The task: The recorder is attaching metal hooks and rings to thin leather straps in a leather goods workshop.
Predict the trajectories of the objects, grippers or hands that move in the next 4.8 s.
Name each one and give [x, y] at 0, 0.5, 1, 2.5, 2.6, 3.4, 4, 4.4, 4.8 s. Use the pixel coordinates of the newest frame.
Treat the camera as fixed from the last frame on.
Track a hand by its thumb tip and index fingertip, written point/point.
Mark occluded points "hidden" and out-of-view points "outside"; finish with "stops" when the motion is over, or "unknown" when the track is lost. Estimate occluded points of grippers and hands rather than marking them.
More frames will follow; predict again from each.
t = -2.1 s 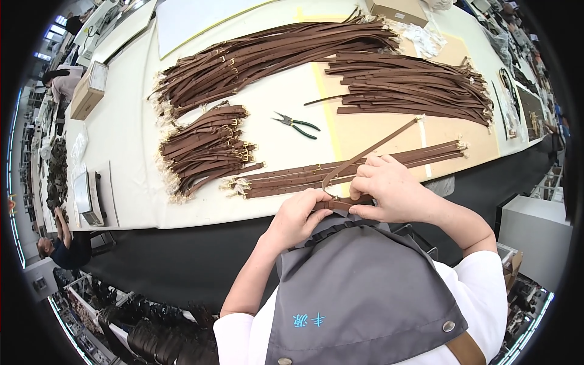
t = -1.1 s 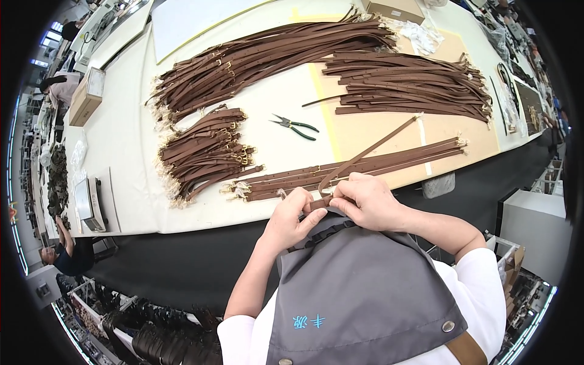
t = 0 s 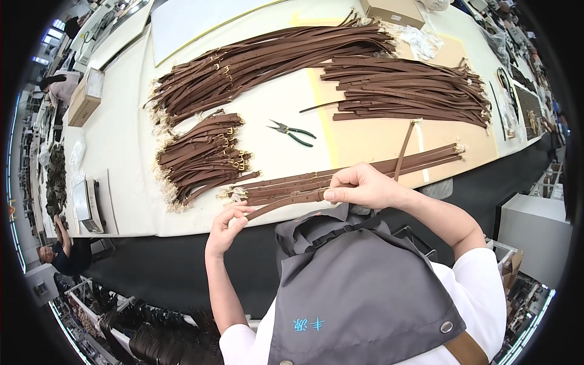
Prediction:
brown leather strap with gold buckle and hooks: [319, 194] [339, 192] [357, 182] [300, 197] [297, 199] [331, 202] stops
left hand: [250, 219]/[244, 216] [272, 232]/[264, 226] [291, 214]/[288, 209] [257, 197]/[262, 189] [254, 200]/[257, 192] [243, 201]/[254, 191] [257, 209]/[261, 188] [257, 208]/[266, 191] [253, 212]/[264, 196]
right hand: [326, 197]/[335, 204] [392, 165]/[387, 158] [468, 146]/[469, 142] [312, 193]/[316, 191] [307, 195]/[309, 194] [273, 208]/[282, 213] [270, 214]/[275, 216] [271, 213]/[277, 219] [271, 220]/[277, 221]

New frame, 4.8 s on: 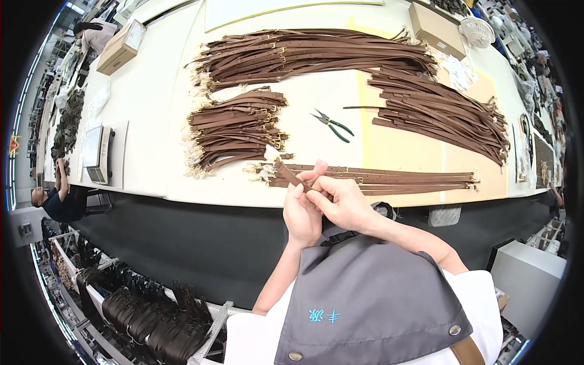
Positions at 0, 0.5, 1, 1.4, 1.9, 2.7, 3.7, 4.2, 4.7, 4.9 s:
brown leather strap with gold buckle and hooks: [372, 193] [379, 193] [379, 196] [379, 196] [377, 196] [368, 192] [359, 190] [348, 194] [341, 197] [334, 192]
left hand: [297, 184]/[311, 171] [299, 188]/[315, 172] [296, 188]/[312, 178] [300, 188]/[314, 178] [300, 188]/[315, 176] [294, 190]/[311, 175] [290, 192]/[304, 169] [278, 194]/[294, 180] [253, 190]/[275, 183] [255, 195]/[271, 187]
right hand: [314, 195]/[318, 198] [318, 188]/[321, 196] [321, 191]/[321, 197] [321, 191]/[327, 199] [318, 196]/[319, 199] [311, 197]/[315, 199] [305, 199]/[296, 186] [294, 205]/[293, 201] [277, 199]/[275, 193] [275, 204]/[275, 200]

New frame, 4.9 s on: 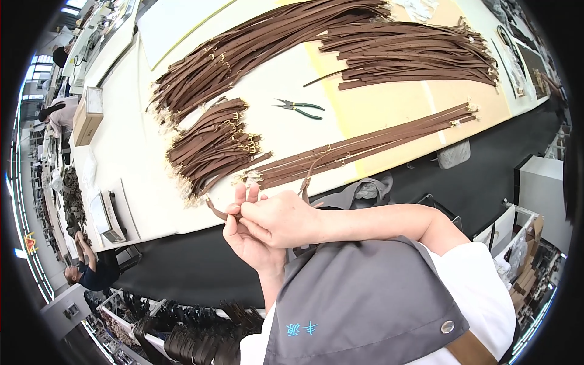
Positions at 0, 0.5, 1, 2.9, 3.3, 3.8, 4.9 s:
brown leather strap with gold buckle and hooks: [305, 187] [302, 188] [301, 182] [250, 220] [250, 217] [312, 186] [258, 198]
left hand: [229, 217]/[238, 207] [253, 220]/[263, 203] [254, 215]/[265, 200] [236, 224]/[255, 200] [249, 217]/[265, 205] [224, 217]/[240, 202] [208, 198]/[216, 186]
right hand: [249, 220]/[249, 216] [271, 223]/[252, 213] [268, 221]/[257, 211] [261, 226]/[261, 232] [260, 222]/[247, 214] [248, 219]/[241, 216] [291, 227]/[262, 202]

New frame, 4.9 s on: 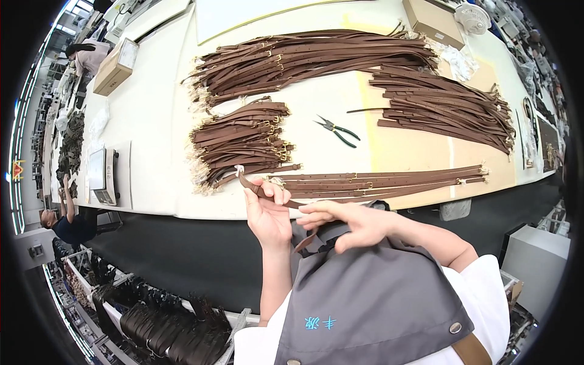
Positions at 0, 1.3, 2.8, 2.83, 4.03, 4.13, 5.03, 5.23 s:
brown leather strap with gold buckle and hooks: [297, 205] [322, 199] [322, 194] [323, 193] [322, 197] [321, 199] [318, 206] [314, 204]
green-handled pliers: [335, 130] [323, 214] [347, 132] stops
left hand: [243, 190]/[257, 181] [272, 199]/[296, 184] [257, 184]/[272, 167] [258, 184]/[271, 167] [271, 184]/[283, 166] [272, 187]/[282, 167] [262, 196]/[279, 184] [265, 193]/[282, 184]
right hand: [328, 241]/[305, 211] [345, 217]/[337, 234] [346, 143]/[357, 147] [346, 141]/[357, 144] [294, 194]/[305, 197] [292, 197]/[302, 200] [293, 206]/[295, 204] [288, 203]/[290, 199]

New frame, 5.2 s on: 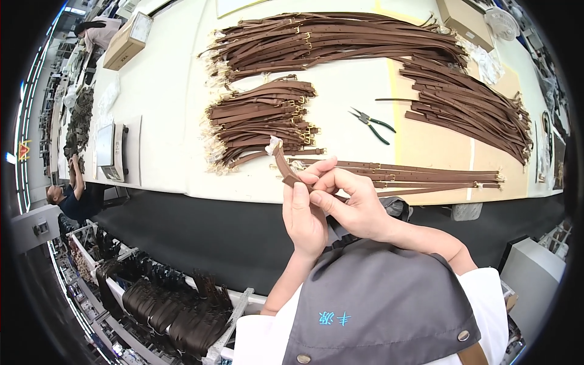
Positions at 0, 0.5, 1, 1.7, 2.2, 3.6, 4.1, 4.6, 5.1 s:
brown leather strap with gold buckle and hooks: [342, 198] [381, 199] [352, 187] [408, 187] [409, 188] [420, 185] stops
long brown leather strap with hook: [410, 100] [410, 100] [410, 100] [410, 100] [468, 122] [384, 166] [372, 161] [401, 166] [416, 170]
left hand: [294, 185]/[313, 177] [290, 177]/[302, 161] [246, 177]/[257, 166] [311, 172]/[310, 173] [337, 164]/[337, 170] [238, 157]/[245, 145] [248, 156]/[258, 148] [294, 159]/[302, 154] [349, 177]/[350, 171]
right hand: [318, 197]/[319, 192] [323, 190]/[325, 198] [358, 191]/[361, 186] [500, 183]/[501, 179] [463, 123]/[466, 120] [476, 151]/[471, 158] [476, 159]/[477, 166] [492, 160]/[499, 159] [359, 177]/[355, 173]

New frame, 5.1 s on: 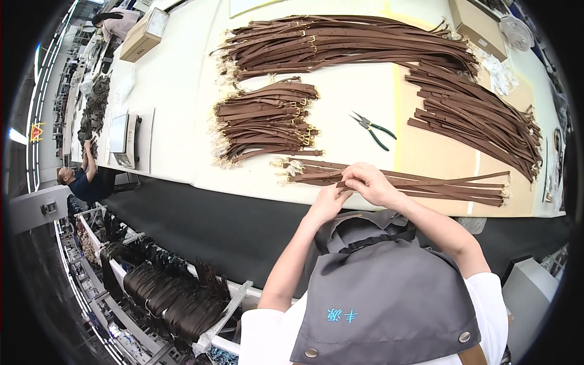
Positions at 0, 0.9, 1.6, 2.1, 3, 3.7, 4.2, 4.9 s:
long brown leather strap with hook: [411, 178] [401, 173] [412, 187] [414, 194] [421, 195] [436, 167] [428, 182] [399, 172]
short brown leather strap with buckle: [278, 151] [284, 132] [295, 162] [295, 173] [311, 185] [398, 177] [439, 189] [425, 177]
left hand: [341, 182]/[343, 176] [298, 142]/[294, 125] [308, 168]/[305, 146] [306, 182]/[303, 163] [331, 195]/[330, 178] [406, 184]/[407, 173] [443, 195]/[446, 184] [432, 190]/[432, 174]
right hand: [348, 182]/[345, 178] [320, 138]/[319, 141] [331, 158]/[327, 162] [334, 179]/[333, 181] [334, 189]/[329, 181] [495, 182]/[483, 161] [479, 194]/[469, 183] [457, 187]/[460, 169]

